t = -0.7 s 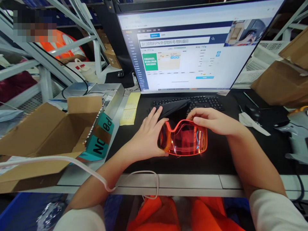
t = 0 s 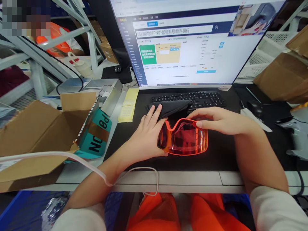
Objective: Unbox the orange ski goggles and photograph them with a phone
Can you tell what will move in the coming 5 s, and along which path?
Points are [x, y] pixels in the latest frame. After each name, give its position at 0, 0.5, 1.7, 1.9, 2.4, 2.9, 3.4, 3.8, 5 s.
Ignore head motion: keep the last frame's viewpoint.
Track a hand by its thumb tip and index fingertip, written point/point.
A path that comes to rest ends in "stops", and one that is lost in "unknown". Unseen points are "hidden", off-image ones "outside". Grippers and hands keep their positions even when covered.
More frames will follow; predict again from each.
orange ski goggles: [183, 137] [183, 138] [179, 142] stops
black goggle case: [172, 119] [172, 119] [172, 119] [167, 125] [166, 122] [168, 123] [170, 117] [171, 121] [169, 122]
smartphone: [259, 95] [259, 95] [259, 95] [259, 95] [259, 94] [258, 92] [284, 94] outside [177, 89]
left hand: [167, 155]/[168, 120] [166, 154]/[170, 121] [158, 127]/[161, 111] [155, 111]/[150, 95] [167, 109]/[162, 105] [184, 94]/[181, 90] [181, 87]/[178, 85] [156, 92]/[159, 88] [186, 131]/[174, 91]
right hand: [194, 126]/[186, 123] [194, 127]/[186, 123] outside unknown

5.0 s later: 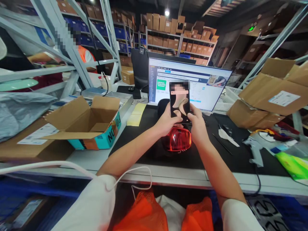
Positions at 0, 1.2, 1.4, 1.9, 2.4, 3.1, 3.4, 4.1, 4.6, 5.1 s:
smartphone: [180, 103] [186, 106] stops
left hand: [184, 120]/[179, 102] [181, 124]/[182, 108] [180, 121]/[180, 105] [178, 115]/[182, 106] [177, 114]/[181, 105] [179, 116]/[183, 107] [178, 113]/[184, 107] [178, 113]/[183, 106] [178, 113]/[182, 106] [176, 112]/[182, 105]
right hand: [188, 112]/[186, 101] [193, 111]/[187, 103] [191, 112]/[187, 102] [190, 113]/[186, 105] [185, 120]/[185, 100] [192, 111]/[188, 109] [193, 109]/[188, 110] [189, 112]/[187, 110] [190, 109]/[186, 109] [190, 108]/[185, 107]

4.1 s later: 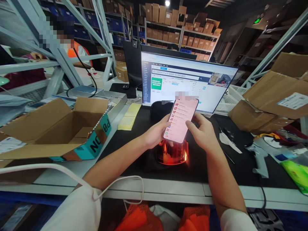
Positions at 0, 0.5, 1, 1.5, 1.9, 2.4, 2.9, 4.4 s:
smartphone: [180, 119] [180, 119] [179, 117] [174, 113] [174, 112] [173, 110] [174, 110] [179, 142]
left hand: [173, 123]/[179, 112] [172, 123]/[179, 112] [171, 121]/[178, 111] [167, 117]/[172, 111] [166, 114]/[173, 108] [165, 114]/[172, 108] [166, 112]/[173, 110] [192, 164]/[186, 123]
right hand: [186, 121]/[184, 117] [188, 117]/[184, 116] [187, 116]/[182, 113] [181, 121]/[178, 113] [180, 122]/[176, 113] [179, 128]/[172, 116] [179, 125]/[174, 113] [210, 128]/[192, 118]

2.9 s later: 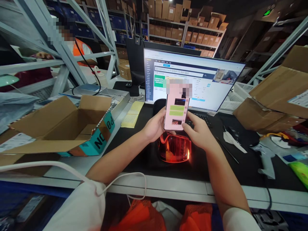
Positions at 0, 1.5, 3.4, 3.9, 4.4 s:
orange ski goggles: [175, 148] hidden [173, 142] [178, 137] [173, 139]
smartphone: [177, 108] [182, 140] hidden [223, 152] hidden
left hand: [169, 110]/[176, 107] [195, 163]/[189, 121] [168, 154]/[173, 123] [178, 145]/[178, 119] [172, 144]/[167, 112]
right hand: [182, 123]/[177, 111] [215, 126]/[195, 116] unknown

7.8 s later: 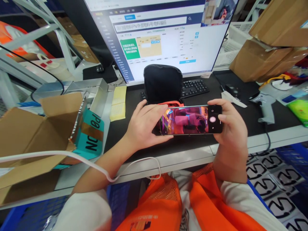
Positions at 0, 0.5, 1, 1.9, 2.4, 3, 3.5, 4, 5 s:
orange ski goggles: [169, 108] [166, 113] [165, 114] [170, 107] [164, 98] [159, 97] [163, 96] stops
smartphone: [191, 120] [195, 119] [196, 118] [196, 119] [210, 94] [194, 89] stops
left hand: [172, 135]/[170, 104] [169, 141]/[155, 90] [159, 133]/[154, 109] [166, 121]/[162, 108] [164, 115]/[156, 96] [160, 111]/[155, 96] [160, 111]/[155, 96] [160, 111]/[156, 96] [162, 109]/[156, 97]
right hand: [214, 114]/[210, 105] [227, 110]/[217, 105] [228, 110]/[217, 105] [226, 110]/[218, 104] [257, 76]/[242, 67] [231, 68]/[218, 60] unknown

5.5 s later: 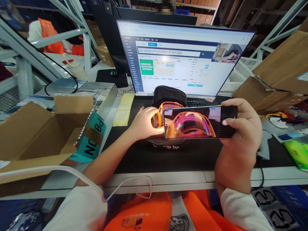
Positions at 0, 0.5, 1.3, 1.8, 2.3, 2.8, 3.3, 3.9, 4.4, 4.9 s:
orange ski goggles: [169, 115] [169, 115] [169, 115] [168, 115] [169, 116] [171, 127] [168, 139] stops
smartphone: [200, 122] [200, 122] [200, 122] [200, 122] [198, 121] [195, 114] [186, 118] [177, 119] [177, 121] [177, 122]
left hand: [165, 128]/[162, 115] [164, 128]/[162, 115] [164, 129]/[161, 114] [164, 128]/[162, 115] [165, 128]/[162, 114] [166, 137]/[163, 120] [169, 140]/[158, 98] [164, 135]/[155, 104] [168, 135]/[159, 113] [169, 136]/[159, 114]
right hand: [225, 122]/[226, 105] [223, 121]/[225, 105] [223, 121]/[224, 105] [225, 120]/[224, 105] [228, 112]/[221, 103] [223, 107]/[217, 101] [214, 113]/[208, 105] [202, 126]/[196, 95] [184, 118]/[191, 104] [184, 117]/[190, 105]

